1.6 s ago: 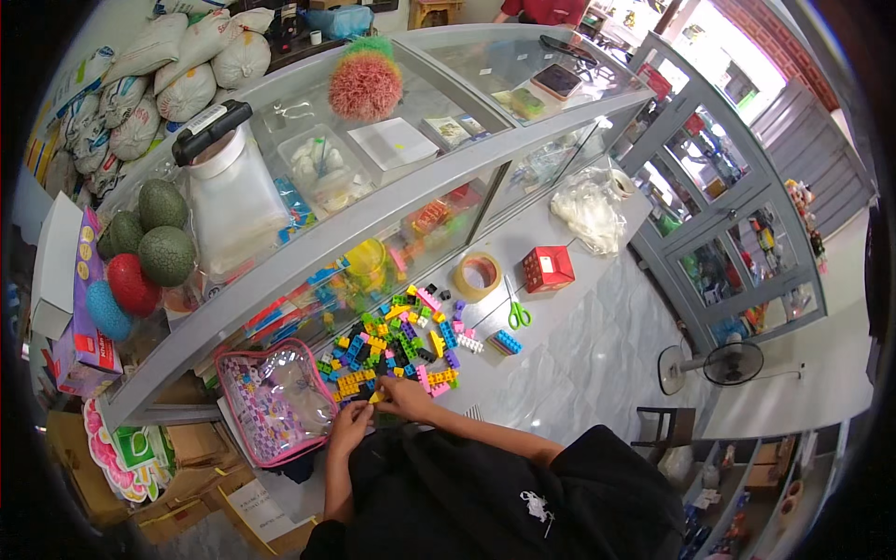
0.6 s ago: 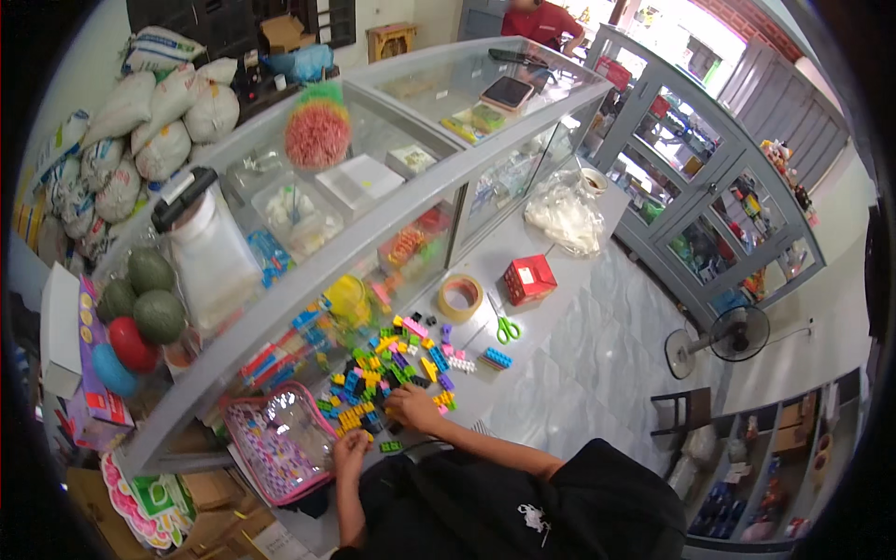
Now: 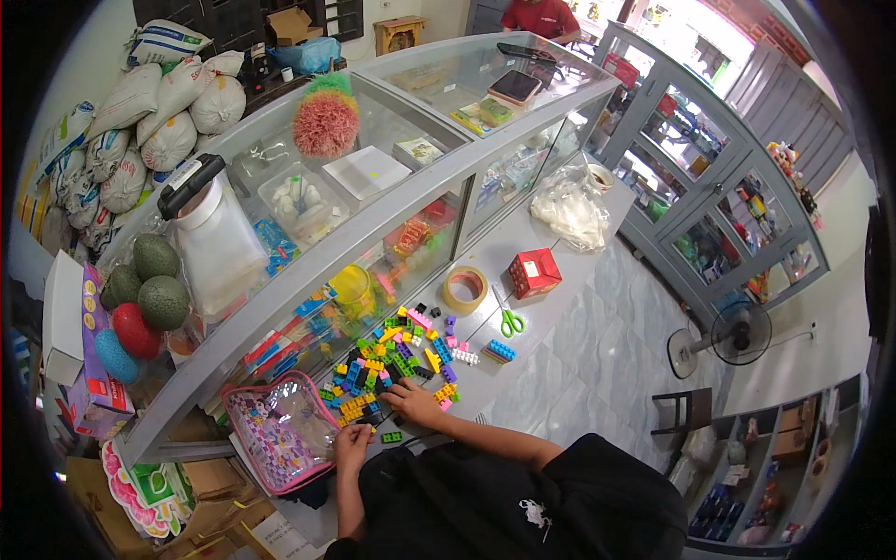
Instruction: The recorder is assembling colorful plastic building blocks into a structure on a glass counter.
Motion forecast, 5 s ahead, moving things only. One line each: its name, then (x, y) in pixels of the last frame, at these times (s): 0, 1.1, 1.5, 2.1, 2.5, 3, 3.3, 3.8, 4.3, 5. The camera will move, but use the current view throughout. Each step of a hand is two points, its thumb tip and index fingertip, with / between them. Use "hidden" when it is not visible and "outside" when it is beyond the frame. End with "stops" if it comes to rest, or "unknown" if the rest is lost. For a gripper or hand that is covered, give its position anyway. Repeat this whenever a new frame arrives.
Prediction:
clear pink-trimmed toy bag: (281, 433) (281, 433) (259, 434) stops
long blue block: (349, 379) (349, 379) (338, 381) (358, 425) (335, 437) (337, 428) (356, 421) stops
long yellow block: (358, 403) (358, 403) (358, 403) (358, 403) (355, 408) (366, 395) (417, 405) (442, 390) (435, 399) (437, 404)
left hand: (368, 426)/(368, 428) (385, 436)/(373, 422) (355, 431)/(308, 424) (368, 424)/(368, 413) (342, 434)/(334, 429) (343, 430)/(338, 428) (360, 425)/(352, 419) (361, 427)/(351, 420) stops
right hand: (395, 407)/(385, 396) (405, 395)/(396, 377) (372, 369)/(356, 361) (389, 418)/(383, 419) (370, 407)/(368, 399) (379, 404)/(383, 401) (430, 406)/(421, 400) (435, 400)/(432, 400) (429, 412)/(423, 397) (439, 411)/(434, 403)

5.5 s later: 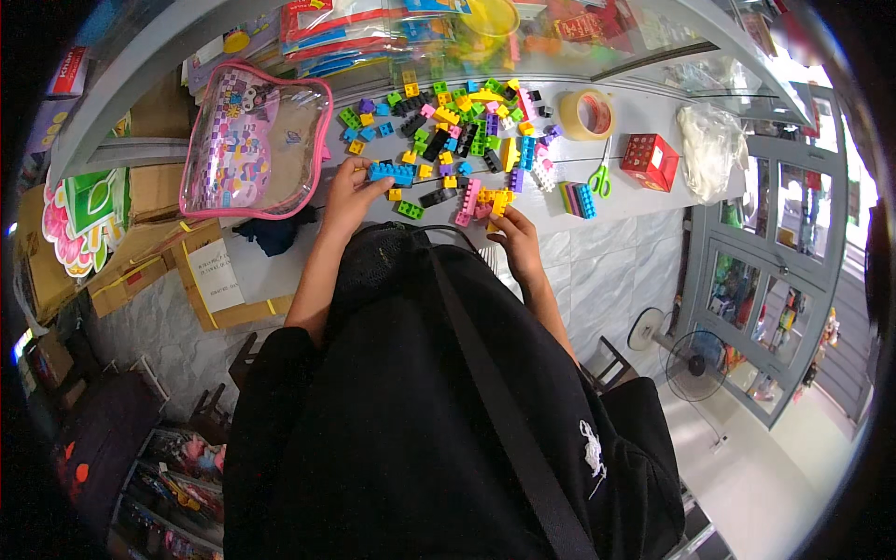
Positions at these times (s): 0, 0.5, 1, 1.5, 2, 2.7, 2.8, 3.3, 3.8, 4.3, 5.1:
long blue block: (391, 174) (389, 176) (393, 169) (391, 168) (399, 171) (409, 181) (416, 184) (421, 187) (417, 196) (424, 195) (423, 181)
long yellow block: (500, 204) (510, 201) (503, 196) (494, 190) (486, 184) stops
long black block: hidden hidden hidden (422, 133) (425, 158) (440, 170) (434, 173) (436, 180) (430, 189) (433, 189) (422, 173)
left hand: (388, 181)/(375, 166) (387, 181)/(371, 169) (387, 179)/(380, 153) (385, 176)/(378, 156) (392, 174)/(387, 155) (411, 175)/(401, 154) (415, 177)/(411, 158) (423, 185)/(420, 163) (418, 192)/(412, 174) (431, 199)/(426, 173) (433, 176)/(432, 167)
right hand: (495, 215)/(489, 207) (504, 212)/(511, 199) (468, 130)/(485, 129) (445, 128)/(445, 121) (433, 175)/(429, 160) (438, 191)/(431, 182) (435, 192)/(428, 181) (434, 200)/(434, 170) (434, 210)/(432, 188) (426, 220)/(428, 191) (422, 199)/(421, 177)

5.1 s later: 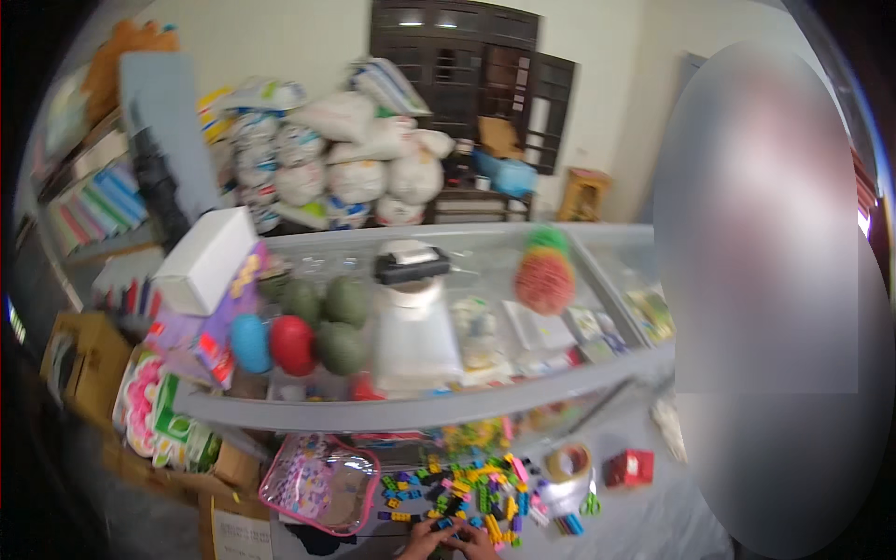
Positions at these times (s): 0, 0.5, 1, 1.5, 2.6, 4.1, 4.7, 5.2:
long blue block: (445, 528) (438, 528) (443, 523) (444, 532) (448, 542) (454, 539) (462, 537) (446, 536)
long black block: (444, 522) (435, 523) (440, 518) (443, 526) (453, 536) (462, 536) (470, 533) (454, 532)
striped multicolor block stack: (568, 525) (568, 525) (568, 525) (568, 525) (568, 525) (533, 532) (577, 528) (569, 526)
long lime green block: hidden hidden hidden hidden hidden (512, 532) (539, 527) (539, 527)
left hand: (452, 524)/(452, 518) (442, 524)/(437, 512) (452, 526)/(449, 517) (456, 535)/(451, 528) (462, 542)/(457, 529) (450, 530)/(457, 523) (459, 528)/(465, 520) (444, 526)/(449, 517)
right hand: (444, 540)/(443, 525) (440, 543)/(438, 539) (440, 539)/(440, 533) (441, 543)/(440, 540) (568, 536)/(588, 522) (540, 538)/(537, 537) (581, 533)/(579, 533) (574, 530)/(574, 528)

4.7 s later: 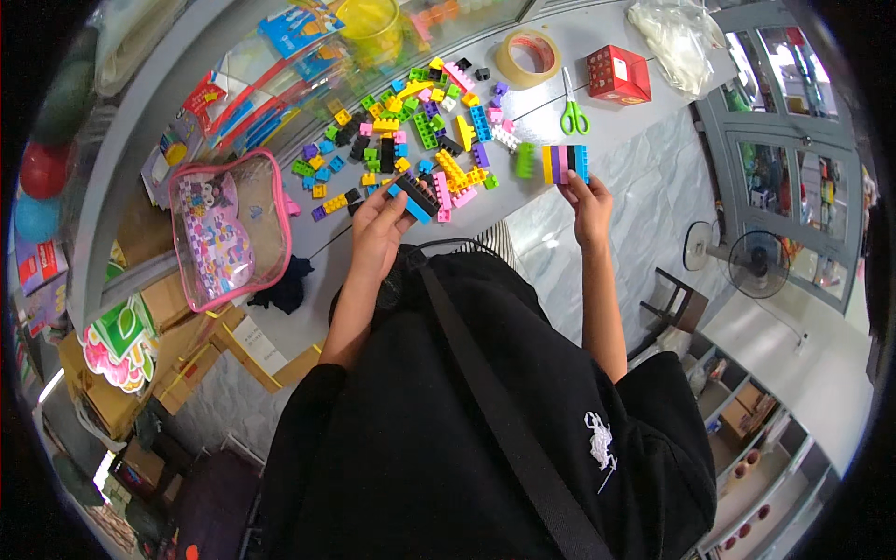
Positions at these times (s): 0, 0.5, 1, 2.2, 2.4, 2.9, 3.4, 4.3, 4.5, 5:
long blue block: (409, 204) (390, 210) (391, 209) (507, 164) (495, 172) (485, 175) (497, 188) (442, 167) (455, 179) (366, 157)
long black block: (417, 195) (398, 200) (400, 198) (512, 170) (505, 176) (496, 181) (504, 195) (456, 187) (470, 176) (375, 147)
striped multicolor block stack: (566, 164) (554, 160) (535, 165) (564, 188) (559, 186) (546, 183) (544, 198) (573, 141) (560, 145) (563, 135)
long lime green block: (525, 161) (525, 161) (525, 161) (530, 163) (529, 180) (514, 181) (524, 185) (550, 133) (538, 140) hidden
left hand: (398, 192)/(405, 175) (379, 196)/(385, 179) (382, 193)/(388, 177) (523, 181)/(511, 167) (533, 194)/(517, 183) (524, 197)/(500, 170) (525, 208)/(506, 179) (465, 150)/(467, 148) (465, 160)/(469, 133) (369, 145)/(358, 128)
right hand: (573, 171)/(570, 171) (563, 167)/(562, 164) (535, 175)/(545, 163) (570, 198)/(564, 195) (566, 196)/(560, 191) (553, 192)/(545, 183) (537, 208)/(527, 196) (572, 144)/(556, 121) (567, 131)/(548, 125) (548, 140)/(568, 130)

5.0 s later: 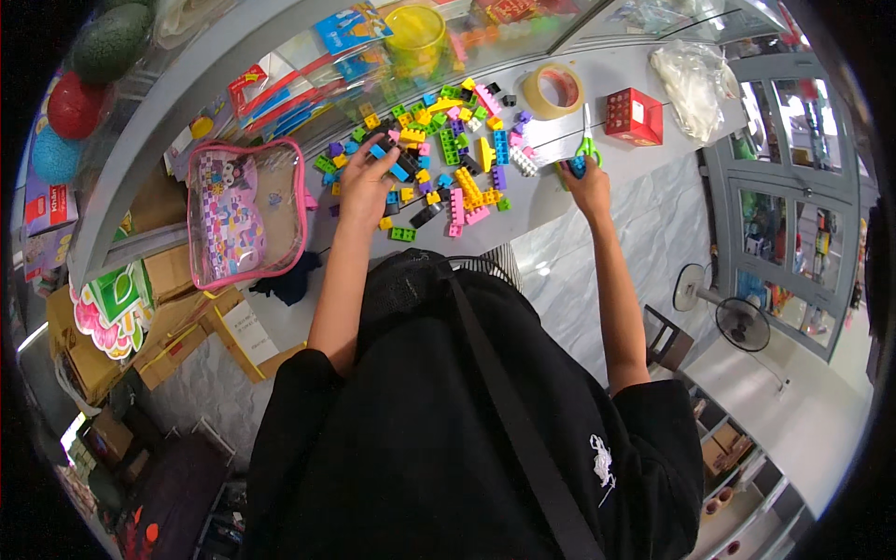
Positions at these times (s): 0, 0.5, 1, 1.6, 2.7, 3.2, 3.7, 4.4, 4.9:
long blue block: (389, 164) (378, 183) (382, 183) (388, 184) (412, 192) (418, 206) (423, 206) (423, 213) (419, 213)
long black block: (399, 155) (384, 173) (390, 175) (395, 174) (413, 181) (421, 192) (425, 192) (428, 202) (424, 203)
long pink block: (456, 211) (455, 208) (458, 207) (456, 204) (441, 217) (438, 223) (437, 225) (471, 198) (444, 196)
left hand: (395, 153)/(385, 135) (376, 173)/(368, 158) (382, 174)/(370, 161) (387, 175)/(374, 165) (410, 182)/(391, 172) (423, 197)/(409, 172) (425, 198)/(416, 177) (429, 207)/(420, 184) (428, 213)/(422, 179)
right hand: (559, 171)/(579, 163) (453, 220)/(473, 220) (461, 214)/(479, 203) (461, 219)/(476, 212) (455, 215)/(442, 208) (452, 215)/(439, 204) (450, 217)/(438, 213) (475, 198)/(465, 193) (455, 203)/(447, 198)

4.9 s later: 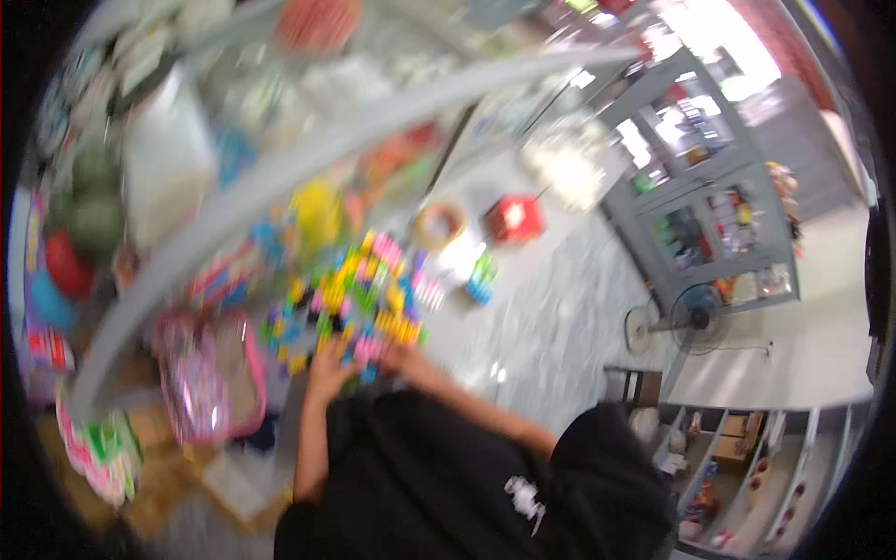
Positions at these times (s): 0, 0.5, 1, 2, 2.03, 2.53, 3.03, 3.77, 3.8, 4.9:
long blue block: (354, 365) (351, 366) (360, 364) hidden hidden hidden hidden hidden hidden (379, 372)
long black block: (356, 356) (353, 357) (368, 360) hidden hidden hidden hidden hidden hidden (383, 364)
long pink block: (368, 349) (365, 356) (377, 361) (383, 343) (380, 342) (321, 402) (338, 400) (344, 384) (343, 384) (389, 357)
purple block: hidden hidden hidden hidden hidden (369, 292) (369, 292) (369, 292) (367, 286) (392, 353)
left hand: (362, 363)/(350, 336) (361, 365)/(350, 345) (374, 371)/(368, 355) (401, 343)/(391, 338) (396, 341)/(386, 337) (311, 394)/(316, 390) (336, 389)/(330, 387) (332, 371)/(340, 382) (332, 370)/(341, 381) (387, 363)/(374, 351)
right hand: (380, 351)/(373, 348) (371, 366)/(368, 358) (382, 372)/(376, 364) (417, 373)/(417, 354) (421, 371)/(420, 354) (443, 351)/(442, 345) (495, 297)/(503, 291) (377, 284)/(382, 277) (371, 281)/(377, 273) (398, 353)/(389, 335)

